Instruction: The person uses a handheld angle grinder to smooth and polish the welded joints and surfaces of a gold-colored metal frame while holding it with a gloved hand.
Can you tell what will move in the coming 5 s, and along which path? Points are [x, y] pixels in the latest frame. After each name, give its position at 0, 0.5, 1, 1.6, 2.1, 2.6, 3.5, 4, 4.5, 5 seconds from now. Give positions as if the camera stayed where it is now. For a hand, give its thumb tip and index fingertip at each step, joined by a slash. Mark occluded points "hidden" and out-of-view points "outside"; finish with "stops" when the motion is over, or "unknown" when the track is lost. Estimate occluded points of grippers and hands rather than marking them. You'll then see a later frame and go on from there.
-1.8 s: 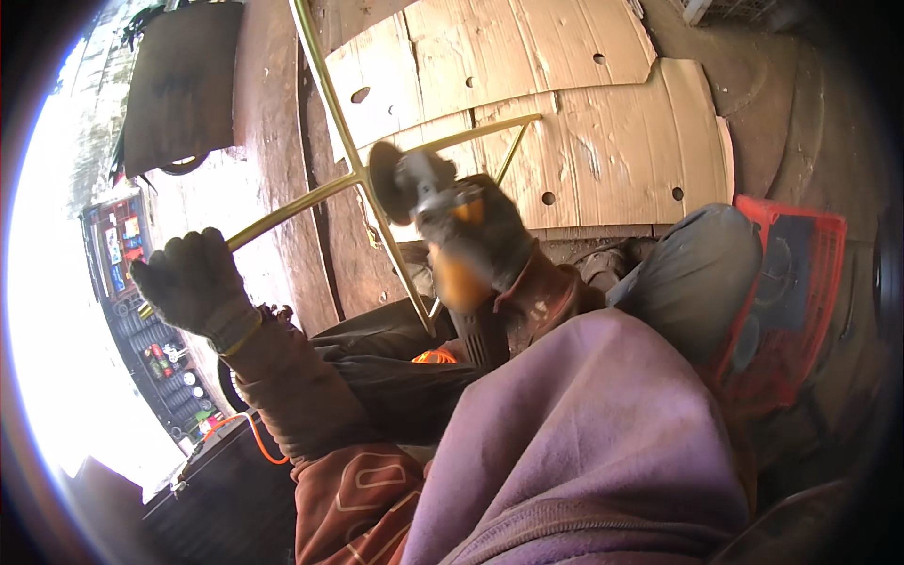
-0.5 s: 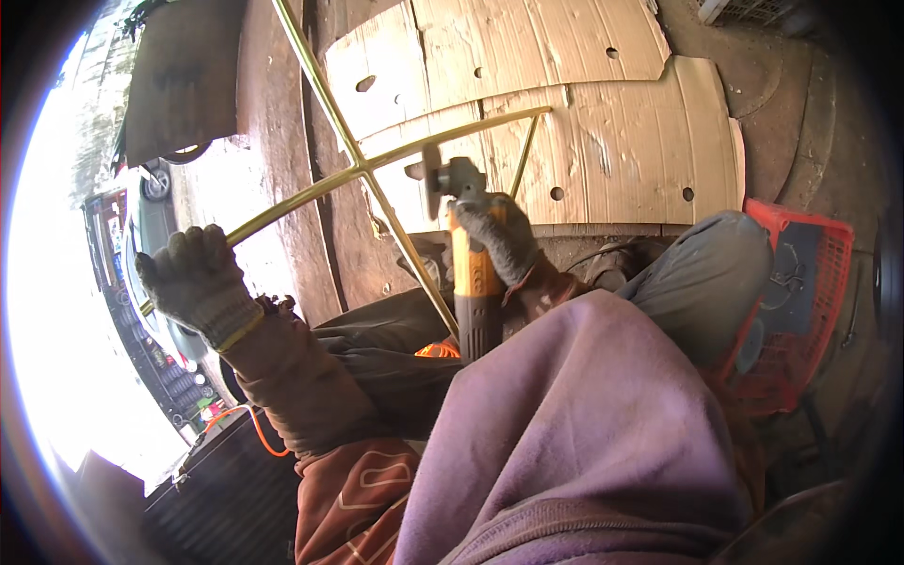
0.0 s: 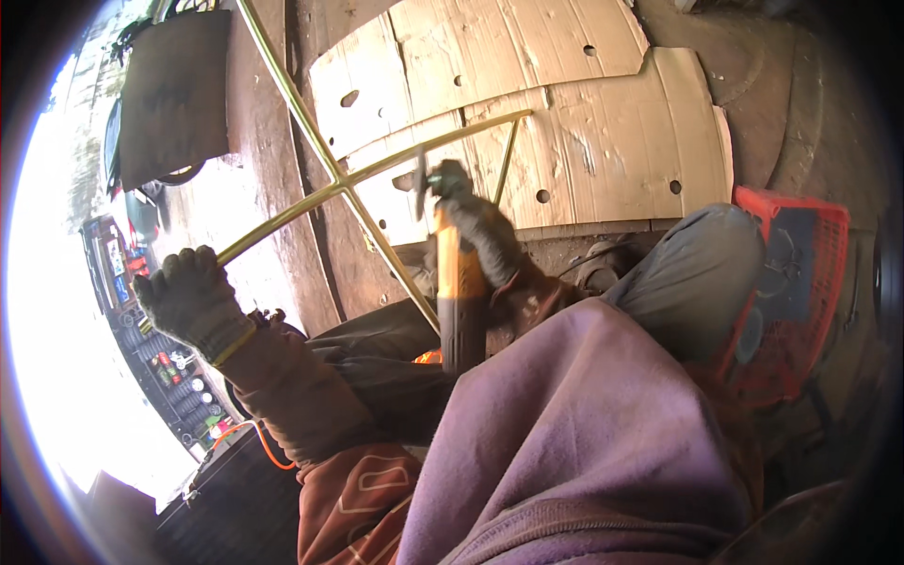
gold metal tube frame: [343, 184] [344, 180] [342, 177] [339, 175] [352, 161] [309, 172] [357, 137] [354, 182] [347, 183] [344, 181]
yellow and grey angle grinder: [456, 251] [463, 247] [471, 239] [501, 208] [512, 200] [619, 177] [516, 260] [473, 284] [502, 233] [503, 218]
left hand: [143, 279]/[169, 302] [150, 271]/[166, 287] [186, 244]/[193, 264] [173, 243]/[180, 255] [131, 245]/[155, 270] unknown
right hand: [456, 210]/[447, 206] [473, 196]/[465, 191] [489, 184]/[469, 187] [523, 148]/[497, 164] [529, 146]/[507, 158] [678, 126]/[638, 107] [494, 227]/[513, 203] [448, 249]/[450, 200] [486, 190]/[487, 183] [494, 172]/[497, 174]

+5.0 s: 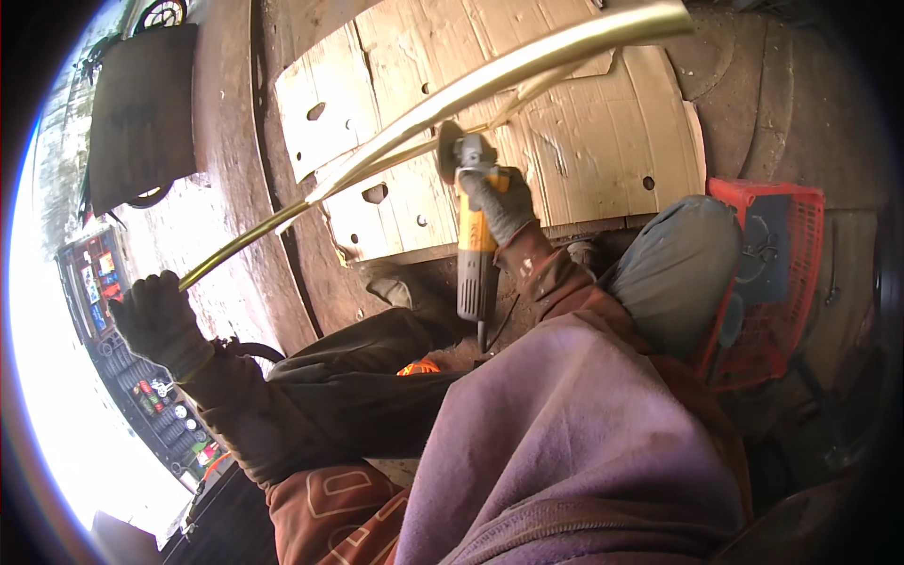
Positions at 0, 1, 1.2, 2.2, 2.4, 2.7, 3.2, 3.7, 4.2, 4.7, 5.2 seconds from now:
yellow and grey angle grinder: [476, 226] [455, 236] [456, 240] [481, 229] [440, 240] [475, 231] [474, 233] [471, 242] [475, 227] [472, 227] [467, 246]
right hand: [464, 180]/[467, 182] [441, 196]/[452, 183] [443, 199]/[449, 195] [444, 196]/[453, 188] [440, 196]/[447, 190] [446, 194]/[454, 198] [449, 185]/[459, 181] [450, 193]/[460, 183] [461, 181]/[471, 182] [462, 181]/[464, 183] [450, 198]/[463, 186]

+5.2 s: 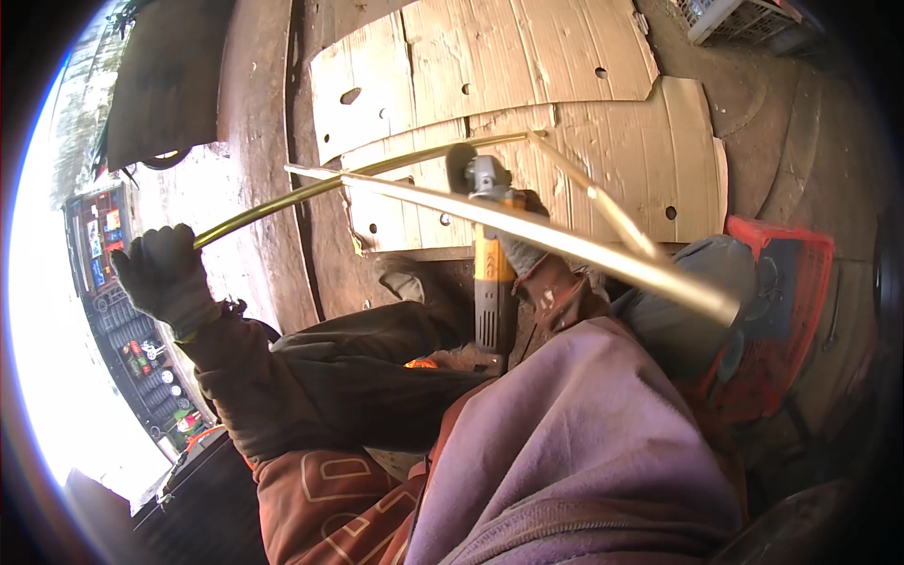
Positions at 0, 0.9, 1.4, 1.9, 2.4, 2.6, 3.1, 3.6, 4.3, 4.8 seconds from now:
gold metal tube frame: [343, 178] [342, 181] [344, 180] [338, 177] [336, 182] [333, 182] [337, 189] [336, 184] [328, 185] [326, 189]
yellow and grey angle grinder: [492, 251] [498, 235] [501, 237] [513, 228] [515, 228] [459, 247] [465, 246] [489, 224] [470, 242] [456, 245]
left hand: [117, 253]/[144, 275] [126, 260]/[142, 278] [133, 250]/[151, 270] [128, 248]/[147, 275] [139, 242]/[155, 264] [132, 247]/[148, 267] [141, 255]/[157, 266] [160, 252]/[162, 259] [189, 243]/[189, 242] [188, 248]/[189, 245]
right hand: [482, 201]/[495, 191] [487, 180]/[492, 177] [485, 180]/[475, 181] [506, 175]/[510, 178] [502, 183]/[517, 184] [437, 214]/[465, 188] [466, 200]/[476, 198] [486, 184]/[497, 184] [457, 201]/[475, 195] [437, 212]/[465, 189]

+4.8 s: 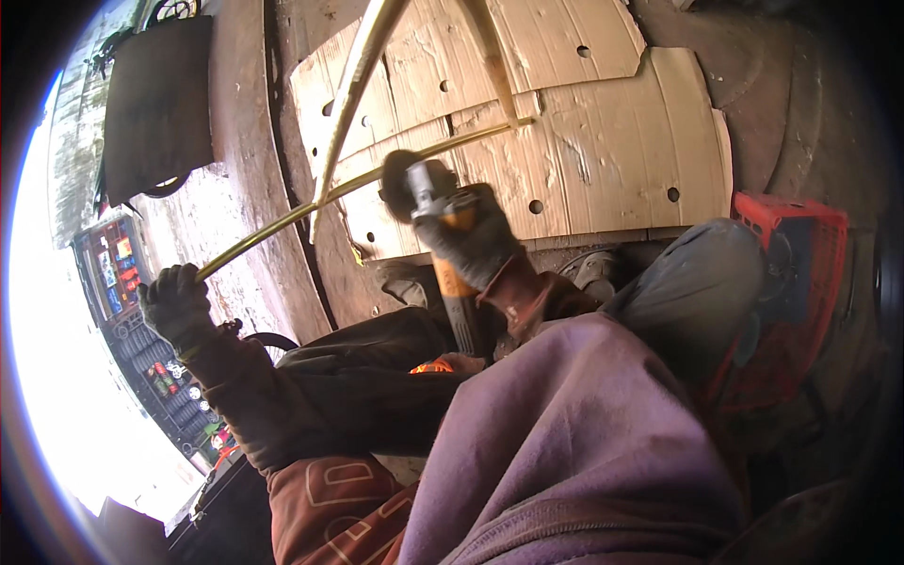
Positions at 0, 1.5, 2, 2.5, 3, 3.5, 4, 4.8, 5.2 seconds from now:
gold metal tube frame: [318, 203] [336, 202] [332, 200] [338, 196] [330, 200] [317, 211] [316, 214] [340, 176] [347, 185]
yellow and grey angle grinder: [446, 254] [687, 263] [472, 278] [505, 246] [512, 243] [500, 234] [529, 224] [647, 165] [639, 163]
left hand: [190, 278]/[190, 277] [123, 306]/[153, 322] [124, 308]/[151, 327] [125, 295]/[151, 317] [123, 305]/[151, 322] [120, 311]/[147, 331] [120, 304]/[151, 326] [158, 201]/[193, 196] [214, 191]/[248, 168]
right hand: [422, 223]/[452, 194] [714, 200]/[668, 208] [451, 224]/[439, 217] [482, 191]/[477, 193] [488, 188]/[492, 185] [468, 188]/[468, 189] [497, 162]/[495, 169] [633, 81]/[611, 77] [648, 94]/[630, 92]

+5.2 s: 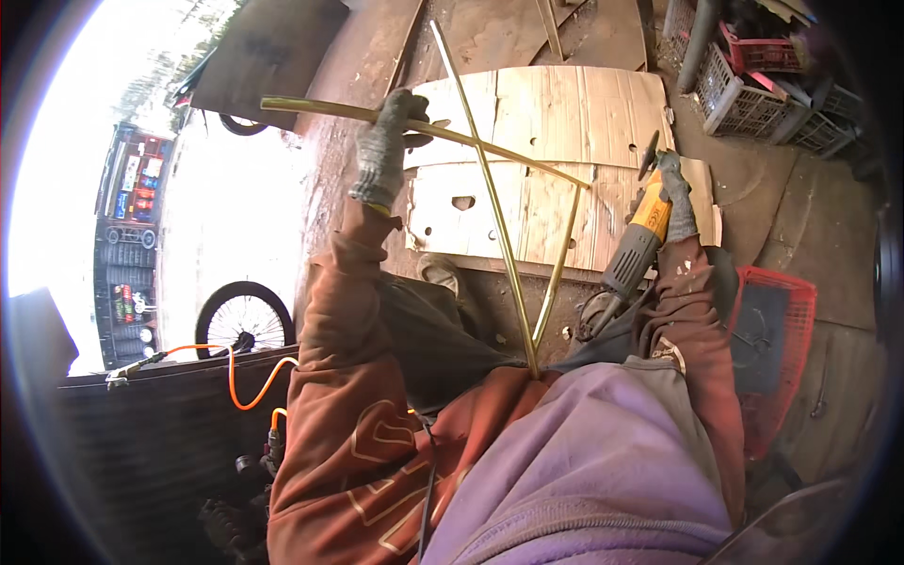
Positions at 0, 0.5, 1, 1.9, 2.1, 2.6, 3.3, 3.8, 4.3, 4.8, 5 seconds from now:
gold metal tube frame: [477, 143] [434, 176] [427, 195] [513, 168] [511, 164] [505, 171] [502, 124] [486, 112] [462, 153] stops
yellow and grey angle grinder: [648, 219] [635, 208] [667, 204] [663, 204] [667, 208] [653, 209] [658, 211] [587, 228] [503, 228] [517, 227] [515, 228]
left hand: [401, 94]/[418, 101] [413, 161]/[456, 154] [433, 171]/[456, 171] [503, 151]/[538, 175] [477, 144]/[517, 165] [293, 154]/[323, 143] [333, 19]/[339, 39] [334, 8]/[341, 24] [280, 96]/[297, 107] stops
right hand: [662, 169]/[651, 170] [653, 159]/[641, 155] [690, 159]/[676, 159] [687, 170]/[669, 169] [688, 179]/[671, 178] [676, 160]/[664, 161] [682, 167]/[670, 168] [602, 179]/[588, 187] [503, 202]/[517, 198] [518, 199]/[523, 200] [517, 199]/[521, 205]

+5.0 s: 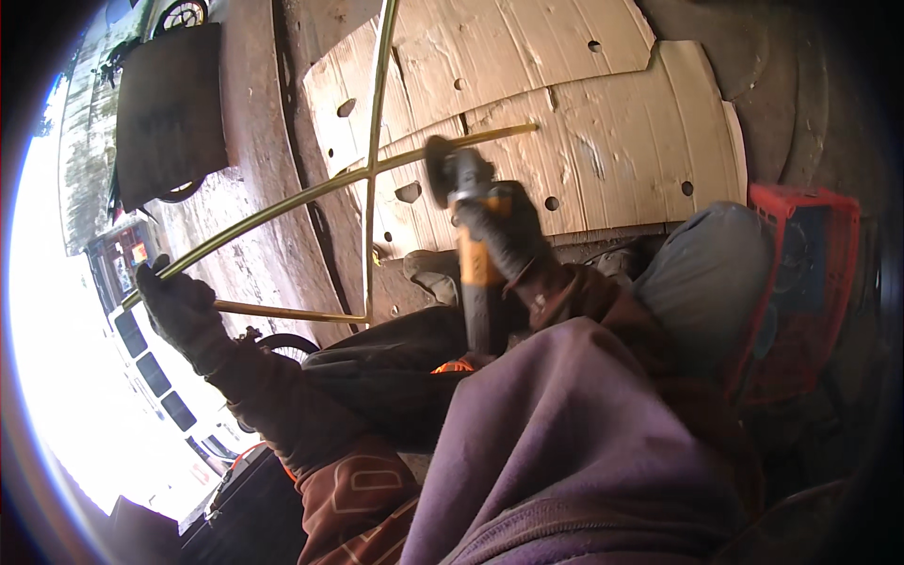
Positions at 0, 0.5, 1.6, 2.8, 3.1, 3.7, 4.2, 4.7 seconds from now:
yellow and grey angle grinder: [475, 243] [502, 235] [529, 219] [483, 234] [497, 229] [476, 233] stops
left hand: [143, 269]/[164, 257] [141, 262]/[161, 247] [142, 242]/[158, 233] [144, 244]/[149, 229] [147, 234]/[151, 218] stops
right hand: [463, 208]/[474, 202] [494, 190]/[496, 201] [517, 177]/[518, 178] [477, 200]/[490, 193] [481, 194]/[487, 199] [468, 196]/[483, 182] [475, 185]/[479, 191] [473, 192]/[471, 190]

